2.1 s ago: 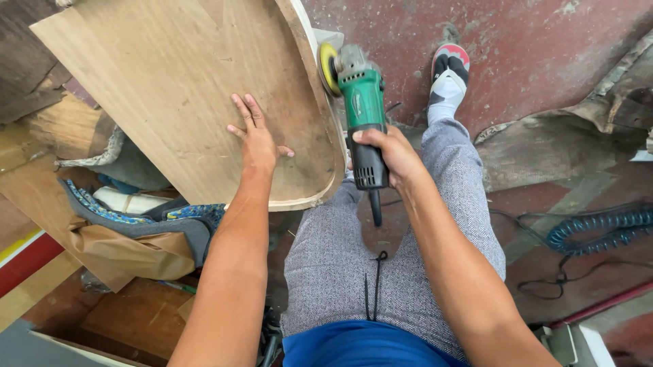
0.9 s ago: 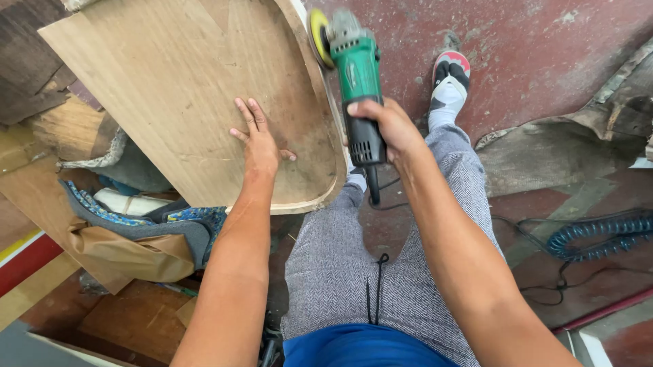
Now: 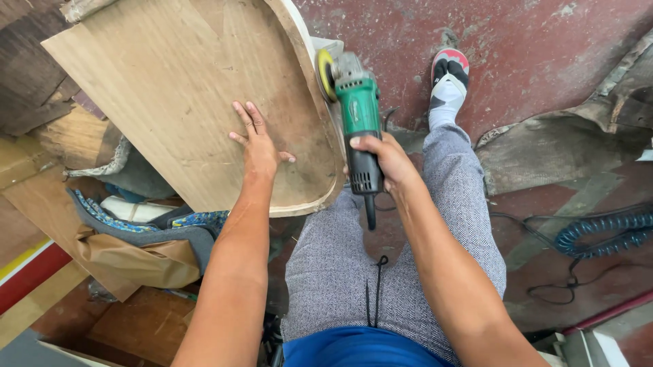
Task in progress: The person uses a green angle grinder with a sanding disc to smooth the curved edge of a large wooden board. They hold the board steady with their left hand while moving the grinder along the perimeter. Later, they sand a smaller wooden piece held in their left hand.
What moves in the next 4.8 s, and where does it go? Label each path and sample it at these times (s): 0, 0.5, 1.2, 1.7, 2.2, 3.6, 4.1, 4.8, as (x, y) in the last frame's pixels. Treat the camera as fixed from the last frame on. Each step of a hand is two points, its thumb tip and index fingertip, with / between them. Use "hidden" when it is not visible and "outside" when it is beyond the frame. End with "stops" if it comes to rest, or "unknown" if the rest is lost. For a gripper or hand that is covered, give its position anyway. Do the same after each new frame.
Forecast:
green angle grinder: (359, 114) (361, 125) (352, 90) (353, 83) (354, 75) (366, 144) (369, 127) (429, 219)
large wooden board with curved rim: (207, 95) (208, 95) (211, 94) (210, 94) (210, 94) (211, 93) (207, 95) (213, 121)
left hand: (294, 162)/(249, 105) (294, 162)/(248, 105) (293, 164)/(248, 107) (295, 163)/(248, 108) (296, 164)/(249, 108) (294, 161)/(248, 103) (293, 159)/(249, 102) (286, 179)/(267, 149)
right hand: (347, 146)/(351, 143) (348, 155)/(352, 152) (336, 124)/(339, 120) (340, 120)/(342, 116) (342, 110)/(348, 107) (353, 171)/(357, 168) (357, 156)/(360, 151) (412, 234)/(413, 231)

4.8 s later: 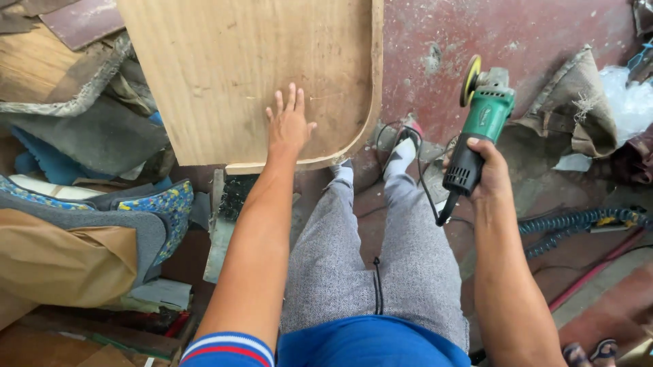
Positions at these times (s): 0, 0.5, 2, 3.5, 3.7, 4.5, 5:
green angle grinder: (483, 124) (443, 164) (405, 101) (417, 107) (417, 77) (419, 68) (418, 84)
large wooden board with curved rim: (255, 46) (265, 63) (258, 44) (260, 31) stops
left hand: (313, 123)/(299, 90) (321, 148)/(313, 113) (322, 128)/(292, 61) stops
right hand: (466, 140)/(460, 145) (431, 182)/(430, 186) (401, 120)/(393, 122) (411, 123)/(405, 128) (409, 97)/(402, 101) (410, 87)/(403, 93) (411, 101)/(404, 106)

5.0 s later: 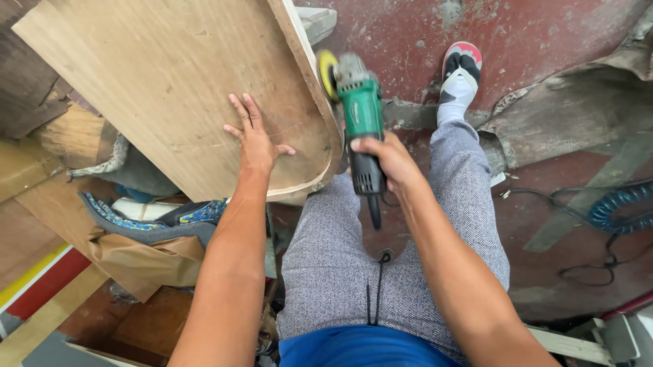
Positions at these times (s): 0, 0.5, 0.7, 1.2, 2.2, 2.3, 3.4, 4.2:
green angle grinder: (361, 117) (366, 129) (360, 114) (370, 141) (369, 141) (373, 157) outside outside
large wooden board with curved rim: (195, 79) (196, 80) (196, 81) (195, 81) (197, 82) (194, 82) (195, 103) (185, 88)
left hand: (294, 156)/(246, 97) (295, 156)/(245, 96) (295, 156)/(246, 96) (296, 154)/(246, 95) (295, 154)/(244, 95) (296, 153)/(243, 93) (342, 149)/(308, 122) (319, 14)/outside
right hand: (347, 149)/(352, 143) (351, 160)/(356, 154) (345, 147)/(350, 140) (356, 169)/(362, 165) (356, 172)/(360, 166) (359, 184)/(363, 176) (468, 8)/(474, 13) outside

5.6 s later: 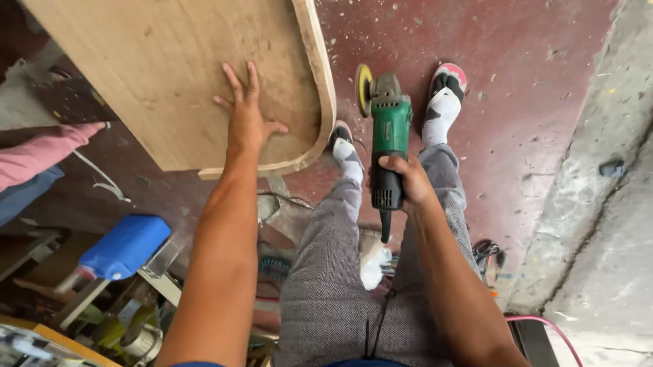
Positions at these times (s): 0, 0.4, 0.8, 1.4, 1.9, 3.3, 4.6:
green angle grinder: (390, 136) (363, 151) (366, 154) (362, 129) (357, 135) (359, 142) (363, 140)
large wooden board with curved rim: (184, 46) (190, 44) (191, 39) (185, 31) (191, 35) (198, 35) (192, 38)
left hand: (289, 128)/(246, 63) (281, 130)/(242, 62) (281, 129)/(241, 61) (284, 133)/(246, 62) (280, 130)/(242, 57) stops
right hand: (382, 163)/(380, 162) (354, 179)/(353, 177) (358, 180)/(356, 179) (345, 158)/(350, 154) (341, 163)/(346, 156) (348, 172)/(349, 162) (353, 170)/(355, 162)

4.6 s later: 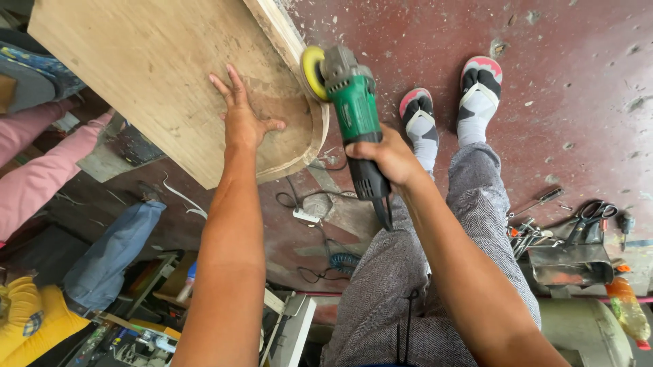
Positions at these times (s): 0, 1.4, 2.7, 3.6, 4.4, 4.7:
green angle grinder: (357, 114) (358, 159) (355, 145) (360, 142) (362, 143) (354, 134)
right hand: (350, 151)/(356, 140) (349, 187)/(351, 179) (344, 177)/(349, 165) (349, 170)/(356, 163) (347, 171)/(354, 165) (335, 167)/(344, 157)

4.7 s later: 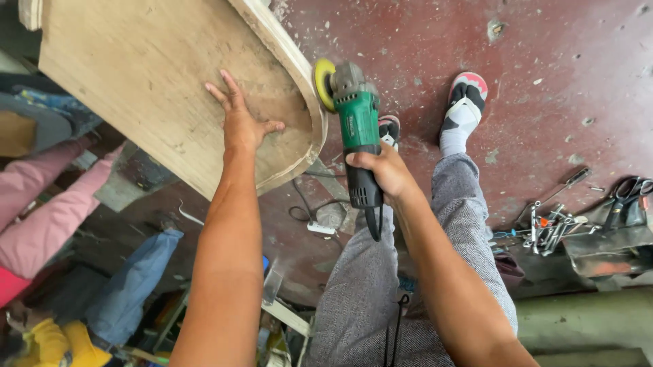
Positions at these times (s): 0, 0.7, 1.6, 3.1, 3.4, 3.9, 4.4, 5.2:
green angle grinder: (358, 125) (355, 147) (350, 150) (353, 172) (352, 154) (359, 152) (383, 166) (337, 187)
large wooden board with curved rim: (181, 72) (182, 74) (184, 76) (185, 75) (182, 77) (180, 79) (180, 86) (186, 99)
left hand: (283, 126)/(222, 73) (281, 118)/(214, 67) (279, 117)/(213, 66) (279, 118)/(214, 66) (279, 119)/(212, 68) (282, 121)/(214, 69) (283, 116)/(214, 65) (273, 148)/(236, 92)
right hand: (342, 161)/(351, 152) (346, 180)/(351, 170) (340, 181)/(345, 171) (345, 199)/(346, 190) (344, 186)/(345, 179) (354, 182)/(357, 178) (370, 190)/(373, 185) (324, 210)/(325, 202)

